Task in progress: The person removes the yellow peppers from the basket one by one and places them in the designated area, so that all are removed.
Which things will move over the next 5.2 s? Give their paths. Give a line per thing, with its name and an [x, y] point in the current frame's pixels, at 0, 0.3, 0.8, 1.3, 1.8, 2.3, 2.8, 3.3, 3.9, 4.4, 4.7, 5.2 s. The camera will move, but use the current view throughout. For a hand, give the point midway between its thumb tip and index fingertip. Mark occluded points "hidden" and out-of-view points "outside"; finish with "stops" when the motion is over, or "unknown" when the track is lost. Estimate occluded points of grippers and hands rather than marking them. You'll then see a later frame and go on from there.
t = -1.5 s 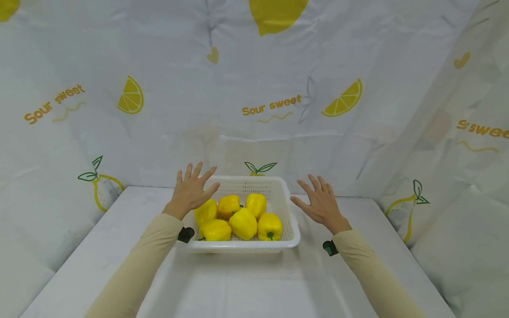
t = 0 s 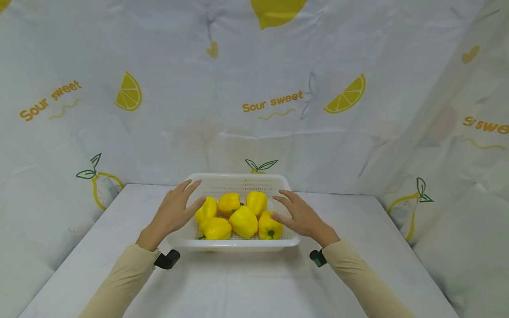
left hand: [207, 191] [203, 197] [199, 204] [197, 207] [193, 211] unknown
right hand: [278, 208] [277, 212] [274, 218] [274, 221] [274, 222] [273, 223] [271, 227] [269, 233] [266, 233] [266, 231] [265, 229] [266, 225]

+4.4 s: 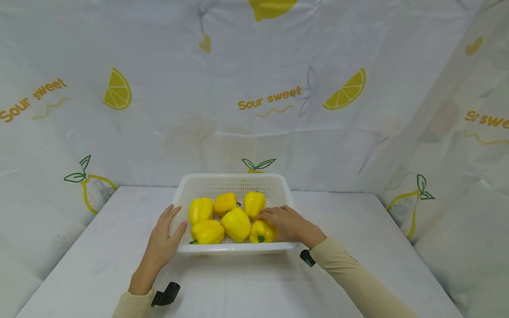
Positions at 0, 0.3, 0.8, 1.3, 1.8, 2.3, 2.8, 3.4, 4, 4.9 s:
yellow bell pepper: [263, 231] [262, 229] [263, 226] [262, 224] [262, 224] [261, 224] [262, 220] [266, 213] [272, 204] [290, 195]
right hand: [265, 233] [264, 231] [265, 227] [264, 225] [264, 225] [264, 224] [263, 221] [264, 213] [271, 204] [291, 192]

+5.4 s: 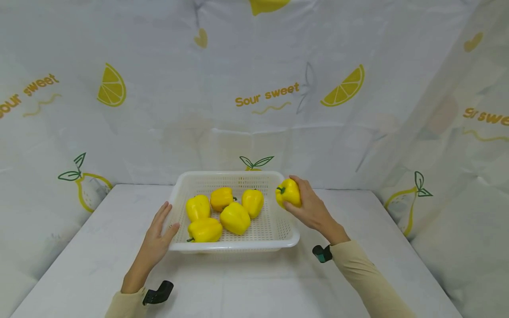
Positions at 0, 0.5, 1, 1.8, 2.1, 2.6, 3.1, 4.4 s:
yellow bell pepper: [289, 193] [295, 194] [298, 196] [307, 198] [306, 201] [305, 205] stops
right hand: [294, 190] [305, 189] [306, 189] [314, 193] [311, 198] stops

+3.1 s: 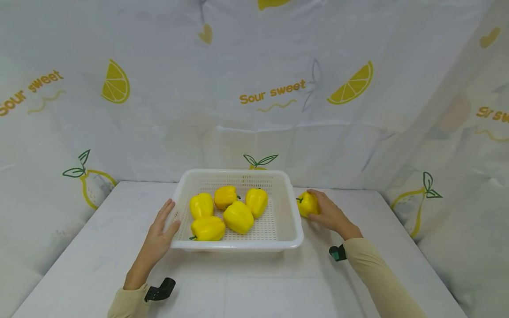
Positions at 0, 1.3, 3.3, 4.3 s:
right hand: [315, 203] [314, 202] [291, 202] [272, 207]

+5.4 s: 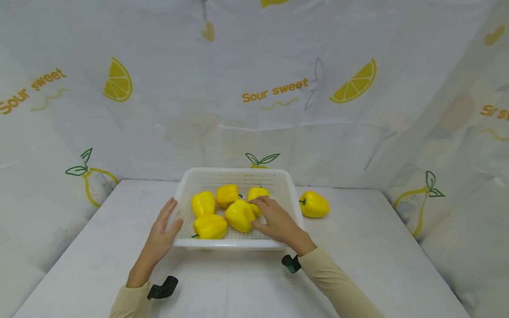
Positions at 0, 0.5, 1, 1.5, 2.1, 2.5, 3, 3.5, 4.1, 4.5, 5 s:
yellow bell pepper: [240, 216] [240, 216] [240, 216] [240, 216] [243, 220] [245, 222] [246, 224] [248, 225] [247, 220] [245, 216] [249, 212]
right hand: [256, 214] [249, 217] [245, 218] [245, 220] [244, 223] [245, 224] [245, 222] [244, 224] [244, 219] [244, 216] [251, 212]

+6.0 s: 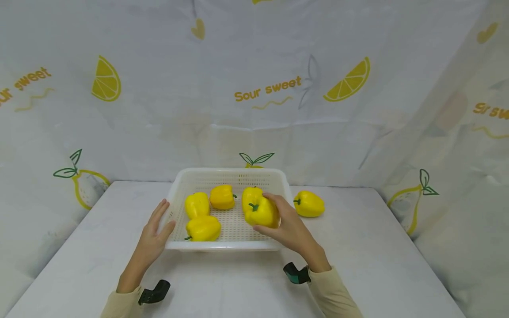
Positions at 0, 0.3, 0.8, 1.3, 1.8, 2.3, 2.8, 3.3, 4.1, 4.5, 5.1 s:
yellow bell pepper: [261, 213] [269, 214] [277, 211] [284, 208] [296, 205] [304, 205] [310, 207] [312, 211] [312, 220] stops
right hand: [264, 212] [272, 213] [281, 210] [288, 209] [302, 204] [311, 203] [316, 205] [319, 210] [317, 220] stops

